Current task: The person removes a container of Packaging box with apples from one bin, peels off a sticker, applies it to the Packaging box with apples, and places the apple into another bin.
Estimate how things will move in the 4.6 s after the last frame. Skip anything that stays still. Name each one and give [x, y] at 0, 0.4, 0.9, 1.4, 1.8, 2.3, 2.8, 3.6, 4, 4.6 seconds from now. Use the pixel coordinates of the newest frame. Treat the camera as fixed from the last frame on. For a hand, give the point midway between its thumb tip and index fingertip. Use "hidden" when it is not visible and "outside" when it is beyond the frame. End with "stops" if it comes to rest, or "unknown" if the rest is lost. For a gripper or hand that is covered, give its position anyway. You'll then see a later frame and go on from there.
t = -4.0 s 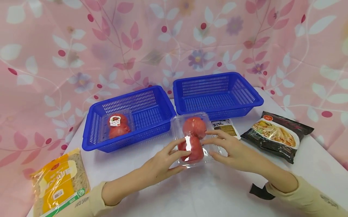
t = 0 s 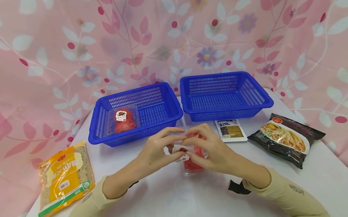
white and red fruit sticker: [184, 154] [188, 157] [187, 152] [187, 158] [186, 155] [189, 151] [194, 142] [198, 139] stops
white sticker backing strip: [176, 149] [183, 139] [180, 137] [177, 136] [173, 140] [167, 154] [168, 164] [159, 165] [164, 174] [164, 174]
left hand: [185, 147] [190, 150] [189, 148] [186, 150] [181, 155] [171, 162] [166, 167] [158, 175] [174, 160] [198, 156]
right hand: [184, 150] [187, 151] [188, 148] [187, 150] [187, 150] [190, 145] [195, 137] stops

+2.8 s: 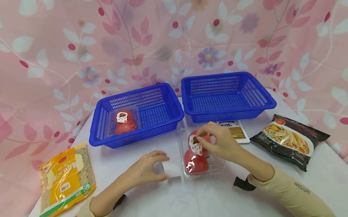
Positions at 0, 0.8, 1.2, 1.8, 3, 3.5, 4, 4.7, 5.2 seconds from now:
white sticker backing strip: [169, 167] [161, 167] [162, 173] stops
left hand: [167, 169] [159, 177] [175, 162] [199, 158] [197, 158] [197, 160] [200, 158] [201, 161] [195, 161]

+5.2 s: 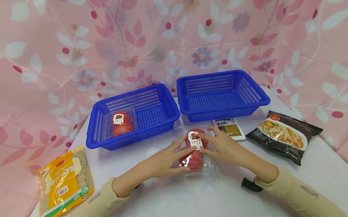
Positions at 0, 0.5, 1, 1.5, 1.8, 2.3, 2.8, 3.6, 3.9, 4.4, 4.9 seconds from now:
clear plastic box of red apples: [195, 150] [194, 151] [190, 151] [182, 140] [173, 127] [158, 109] [151, 99] [150, 110] [151, 113] stops
white and red fruit sticker: [195, 140] [195, 140] [192, 141] [183, 130] [173, 117] [158, 100] [149, 90] [149, 102] [150, 105] stops
left hand: [192, 159] [194, 160] [192, 162] [183, 155] [172, 141] [157, 117] [146, 102] [145, 107] [147, 109] stops
right hand: [198, 143] [196, 145] [195, 148] [188, 140] [177, 128] [161, 110] [151, 96] [152, 104] [153, 107] stops

